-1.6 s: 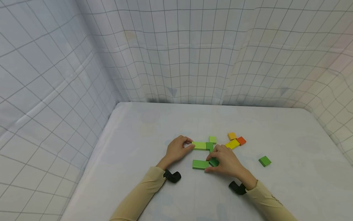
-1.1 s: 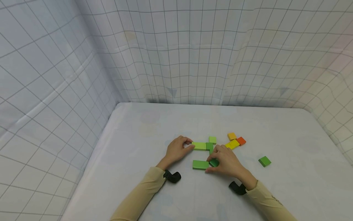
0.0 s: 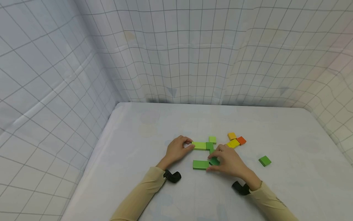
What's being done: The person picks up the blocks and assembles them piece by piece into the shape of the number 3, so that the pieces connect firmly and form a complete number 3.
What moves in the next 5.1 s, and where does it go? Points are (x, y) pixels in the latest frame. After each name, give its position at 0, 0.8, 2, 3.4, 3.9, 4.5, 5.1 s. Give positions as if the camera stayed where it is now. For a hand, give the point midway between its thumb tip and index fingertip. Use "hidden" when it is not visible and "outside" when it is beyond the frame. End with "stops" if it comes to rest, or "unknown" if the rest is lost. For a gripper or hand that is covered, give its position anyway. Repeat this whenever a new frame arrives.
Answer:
green square block: (265, 161) (264, 161) (226, 170) (188, 174) (186, 171) stops
right hand: (204, 164) (259, 155) (219, 168) (182, 172) (181, 168) (197, 167) (197, 168)

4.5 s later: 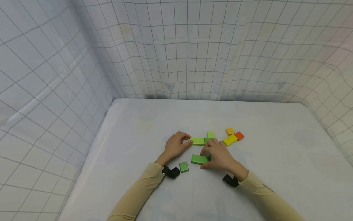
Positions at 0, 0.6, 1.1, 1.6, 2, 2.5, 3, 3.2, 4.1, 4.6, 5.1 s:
green square block: (184, 167) (184, 167) (184, 167) (184, 166) (185, 161) (186, 159) stops
right hand: (195, 162) (196, 163) (181, 165) (177, 167) (179, 162) (182, 159) stops

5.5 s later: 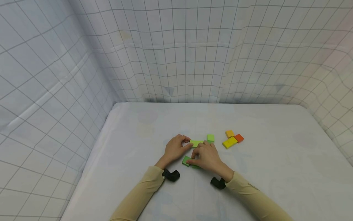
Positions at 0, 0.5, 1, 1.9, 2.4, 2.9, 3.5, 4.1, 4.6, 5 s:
yellow-orange square block: (230, 134) (230, 134) (230, 134) (228, 132) (214, 127) (209, 130) stops
yellow rectangular block: (230, 142) (230, 142) (230, 142) (230, 142) (230, 142) (230, 142) (230, 142) (225, 134) (219, 122) (214, 121)
right hand: (185, 163) (188, 165) (194, 152) (224, 134) (211, 129) (206, 130) (210, 133) (221, 134) (215, 123) (213, 120)

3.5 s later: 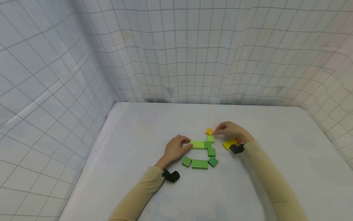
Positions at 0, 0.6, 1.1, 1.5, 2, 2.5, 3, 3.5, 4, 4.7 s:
yellow rectangular block: (229, 144) (225, 135) (219, 124) (214, 122) (201, 122) (200, 126) stops
right hand: (210, 134) (221, 135) (215, 124) (213, 121) (201, 122) (200, 125) (200, 125) (200, 124) (218, 130) (232, 138)

